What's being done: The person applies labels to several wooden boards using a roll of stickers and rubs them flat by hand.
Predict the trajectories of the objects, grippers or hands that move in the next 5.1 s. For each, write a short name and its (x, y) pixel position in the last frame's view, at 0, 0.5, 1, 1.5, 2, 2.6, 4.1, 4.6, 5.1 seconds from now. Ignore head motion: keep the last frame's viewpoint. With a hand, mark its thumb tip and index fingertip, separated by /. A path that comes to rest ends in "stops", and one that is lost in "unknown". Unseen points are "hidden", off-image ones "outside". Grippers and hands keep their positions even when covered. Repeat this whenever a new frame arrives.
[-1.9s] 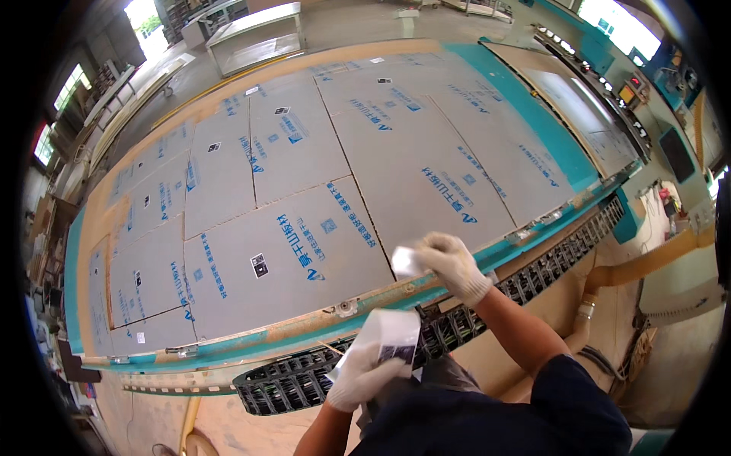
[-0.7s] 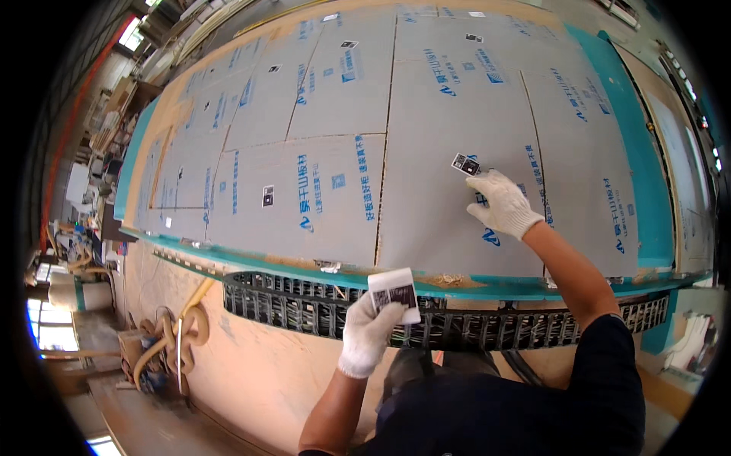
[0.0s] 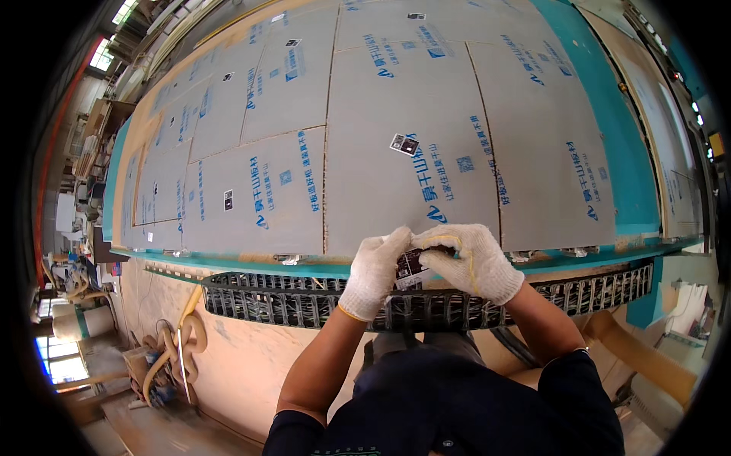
white label backing strip: (411, 264) (441, 233) (451, 228) (448, 217) (451, 209) (436, 229) (216, 342) (206, 346) (163, 350)
black and white sticker: (410, 264) (488, 232) (501, 224) (561, 123) (586, 122) (561, 135) (430, 229) stops
left hand: (404, 232)/(419, 247) (438, 217)/(453, 231) (449, 218)/(454, 230) (431, 184)/(448, 194) (430, 174)/(442, 185) (416, 194)/(428, 205) (203, 375)/(207, 363) (169, 360)/(177, 358) (160, 368)/(161, 365)
right hand: (426, 260)/(418, 245) (462, 247)/(457, 232) (473, 246)/(470, 235) (533, 160)/(531, 158) (581, 133)/(576, 129) (558, 139)/(565, 130) (207, 369)/(210, 364) (173, 349)/(171, 343) (164, 365)/(165, 360)

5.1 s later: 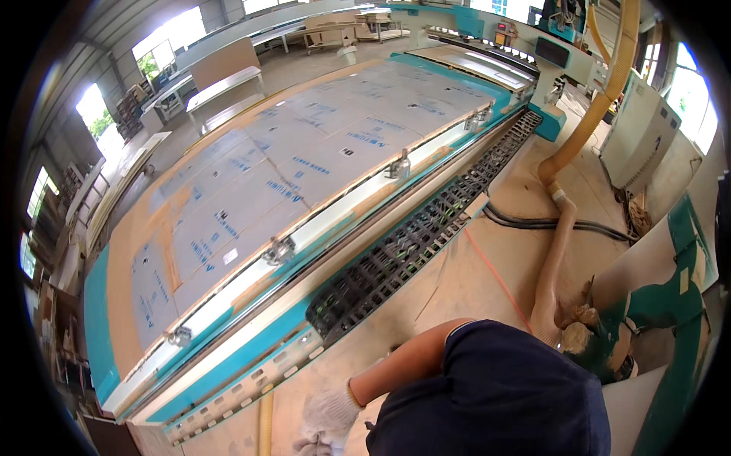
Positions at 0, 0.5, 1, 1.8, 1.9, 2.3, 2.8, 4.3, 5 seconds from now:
white label backing strip: (311, 397) outside outside outside hidden hidden (100, 424) hidden hidden
left hand: (322, 449)/(320, 444) outside outside unknown
right hand: (325, 439)/(319, 430) outside outside unknown

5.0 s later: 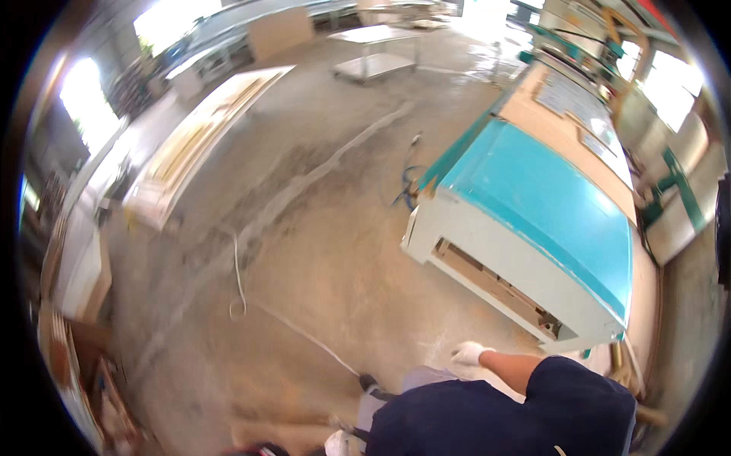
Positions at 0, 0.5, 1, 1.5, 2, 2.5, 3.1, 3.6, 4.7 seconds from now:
air blow gun with blue hose: (415, 141) (415, 141) (415, 141) (415, 141) (432, 145) (424, 135) (503, 83) (514, 109) (535, 119)
left hand: (347, 438)/(349, 439) (274, 304)/(274, 307) (294, 237)/(290, 239) (353, 113)/(353, 115) (379, 116)/(381, 113) (385, 119)/(388, 118) (387, 102)/(385, 106) (390, 105)/(386, 110) (426, 105)/(422, 107)
right hand: (459, 364)/(459, 359) (391, 277)/(391, 276) (398, 177)/(400, 179) (416, 171)/(416, 177) (421, 154)/(431, 156) (422, 139)/(425, 143) (507, 97)/(501, 98) (517, 125)/(512, 125) (532, 132)/(527, 133)

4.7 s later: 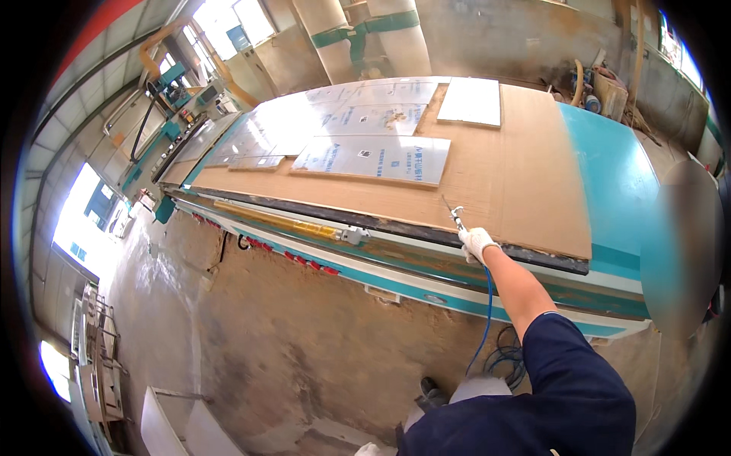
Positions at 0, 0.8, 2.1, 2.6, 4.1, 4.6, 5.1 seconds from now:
air blow gun with blue hose: (458, 219) (513, 183) (483, 203) (506, 221) (508, 204) (570, 203) (570, 203)
long grey board with blue print: (371, 158) (371, 158) (369, 178) (367, 196) (430, 200) (428, 198) (424, 200)
left hand: (373, 447)/(378, 451) (373, 310)/(366, 305) (433, 198)/(434, 176) (389, 250)/(380, 262) (404, 291)/(394, 289) (394, 201)/(385, 189) (365, 192)/(349, 180)
right hand: (459, 233)/(462, 243) (514, 199)/(513, 207) (491, 231)/(488, 236) (517, 242)/(515, 252) (519, 227)/(518, 223) (528, 208)/(537, 190) (369, 169)/(383, 162)

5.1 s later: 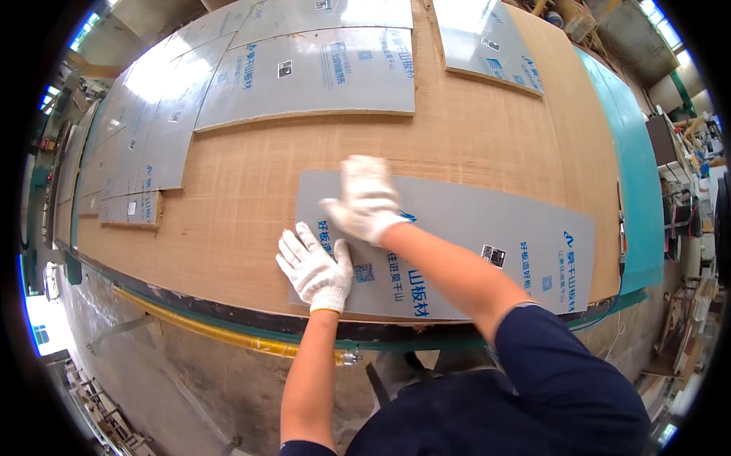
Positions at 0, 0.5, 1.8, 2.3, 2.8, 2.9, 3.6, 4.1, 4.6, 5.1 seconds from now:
long grey board with blue print: (457, 249) (440, 247) (419, 242) (425, 250) (438, 247) (440, 245) (443, 262) (466, 258) (486, 249) (506, 254)
left hand: (337, 242)/(296, 227) (336, 245)/(295, 229) (339, 260)/(331, 198) (351, 371)/(342, 328) (288, 264)/(260, 234) (252, 246)/(223, 223) (314, 243)/(308, 211) (298, 246)/(293, 214) (497, 218)/(495, 182) (529, 227)/(523, 192)
right hand: (332, 198)/(352, 169) (499, 211)/(514, 184) (370, 203)/(378, 168) (371, 187)/(378, 157) (505, 278)/(514, 256) (517, 279)/(530, 258) (551, 283)/(573, 279) (549, 276)/(575, 265) (574, 295)/(590, 268) (564, 247)/(582, 214)

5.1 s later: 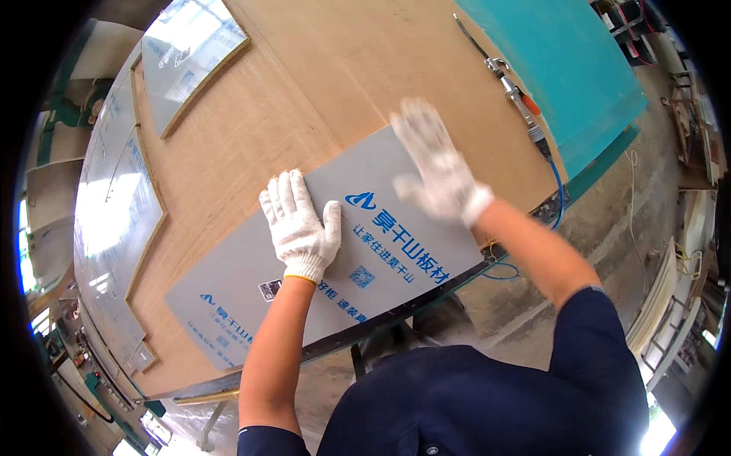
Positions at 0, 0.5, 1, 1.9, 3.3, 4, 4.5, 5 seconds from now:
long grey board with blue print: (326, 251) (311, 251) (308, 251) (329, 249) (286, 272) (188, 216) (286, 284) (286, 289)
left hand: (332, 204)/(293, 173) (334, 202)/(299, 170) (330, 198)/(298, 169) (325, 204)/(295, 174) (222, 340)/(209, 335) (104, 298)/(117, 272) (181, 302)/(183, 308) (213, 321)/(191, 321)
right hand: (403, 192)/(403, 126) (305, 214)/(304, 177) (335, 200)/(327, 154) (372, 110)/(371, 57) (490, 228)/(498, 206) (448, 23)/(446, 15) (424, 122)/(449, 93) (264, 251)/(257, 217)

